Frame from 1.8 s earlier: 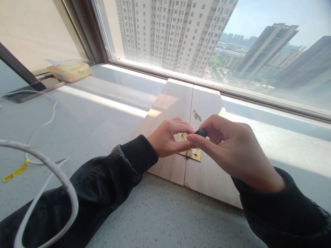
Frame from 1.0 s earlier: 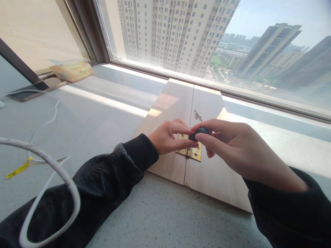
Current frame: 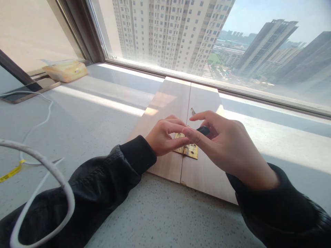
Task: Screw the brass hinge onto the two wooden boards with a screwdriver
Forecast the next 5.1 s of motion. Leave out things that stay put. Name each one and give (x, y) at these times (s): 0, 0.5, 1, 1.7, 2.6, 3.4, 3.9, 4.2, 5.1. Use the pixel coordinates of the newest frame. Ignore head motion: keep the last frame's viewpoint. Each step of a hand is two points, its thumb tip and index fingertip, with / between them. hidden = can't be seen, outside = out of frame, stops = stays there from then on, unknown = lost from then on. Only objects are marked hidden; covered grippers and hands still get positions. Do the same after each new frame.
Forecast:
black-handled screwdriver: (201, 132) (196, 130) (194, 134) (196, 129) (194, 128) (193, 128) (197, 132) (195, 131) (193, 135)
left hand: (196, 141)/(195, 139) (198, 142)/(189, 134) (195, 145)/(197, 141) (198, 140)/(191, 135) (196, 139)/(196, 136) (195, 138)/(186, 137) (199, 149)/(194, 139) (197, 140)/(187, 140) (197, 145)/(194, 141)
right hand: (187, 131)/(193, 127) (185, 132)/(201, 139) (196, 140)/(194, 136) (184, 127)/(212, 140) (191, 135)/(193, 129) (190, 132)/(203, 134) (191, 137)/(196, 136) (186, 134)/(204, 139) (191, 141)/(185, 128)

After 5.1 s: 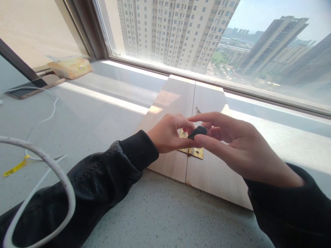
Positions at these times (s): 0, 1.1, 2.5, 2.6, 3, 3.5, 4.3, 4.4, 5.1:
black-handled screwdriver: (197, 133) (200, 134) (187, 125) (188, 125) (185, 125) (170, 110) (174, 112) stops
small metal screw: hidden hidden (201, 114) (203, 115) (209, 125) (206, 121) (193, 124) (193, 123) (195, 125)
left hand: (202, 144)/(198, 140) (200, 146)/(202, 139) (196, 135)/(192, 132) (196, 134)/(191, 132) (194, 133)/(188, 131) (181, 112)/(177, 111) (184, 115)/(179, 116) stops
right hand: (195, 139)/(189, 125) (205, 138)/(198, 132) (203, 113)/(206, 112) (204, 114)/(206, 112) (214, 126)/(211, 124) (212, 120)/(213, 122) (196, 122)/(198, 123) (195, 122)/(197, 124) (198, 122)/(201, 123)

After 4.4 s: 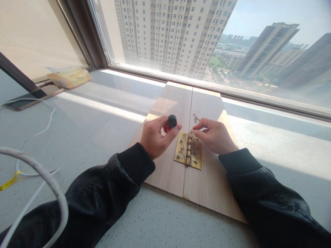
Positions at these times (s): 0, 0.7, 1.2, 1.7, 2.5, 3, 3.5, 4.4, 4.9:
black-handled screwdriver: (171, 123) (171, 124) (171, 124) (171, 124) (166, 126) (166, 127) (166, 127) (155, 125) (153, 128)
small metal screw: (191, 132) (193, 134) (195, 135) (193, 133) (215, 138) (215, 135) (214, 130) (213, 120) (217, 125)
left hand: (181, 127)/(177, 127) (180, 127)/(176, 128) (181, 128)/(176, 128) (181, 127)/(176, 128) (173, 123)/(168, 133) (173, 124)/(166, 133) (172, 123)/(169, 129) (161, 121)/(159, 125) (160, 124)/(157, 125)
right hand: (193, 131)/(195, 132) (196, 131)/(199, 132) (198, 132)/(200, 133) (195, 130)/(199, 131) (220, 133)/(223, 136) (219, 130)/(218, 130) unknown

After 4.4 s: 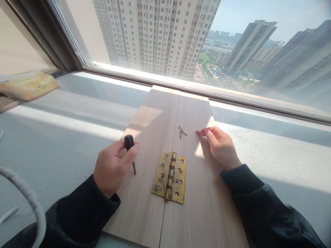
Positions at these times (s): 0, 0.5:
small metal screw: (199, 133) (204, 140)
right hand: (207, 130)/(201, 132) (211, 136)/(205, 137)

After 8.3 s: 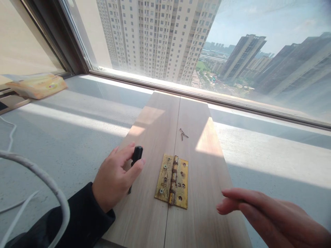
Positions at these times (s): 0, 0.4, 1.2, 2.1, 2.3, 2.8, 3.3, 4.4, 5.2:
left hand: (144, 158)/(144, 157) (145, 159)/(145, 157) (144, 159)/(144, 149) (144, 160)/(144, 148) (144, 160)/(144, 148) (144, 161)/(145, 148) (145, 161)/(145, 149) (145, 161)/(145, 151) (145, 160)/(144, 154)

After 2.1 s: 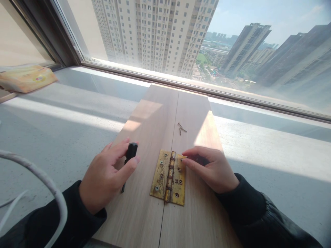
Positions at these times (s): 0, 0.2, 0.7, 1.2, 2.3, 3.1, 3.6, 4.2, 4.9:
black-handled screwdriver: (130, 156) (130, 156) (130, 155) (130, 155) (131, 155) (129, 154) (210, 139) (202, 145) (201, 146)
left hand: (138, 156)/(140, 143) (138, 156)/(140, 144) (139, 157)/(140, 144) (139, 157)/(140, 144) (140, 157)/(141, 147) (138, 156)/(139, 149) (220, 156)/(206, 153) (206, 159)/(200, 153) (204, 157)/(201, 154)
right hand: (183, 160)/(182, 156) (186, 160)/(181, 158) (184, 161)/(181, 156) (185, 159)/(181, 157) (184, 159)/(185, 161) (186, 159)/(183, 151) (206, 148)/(204, 137) (199, 150)/(197, 145) (195, 152)/(190, 144)

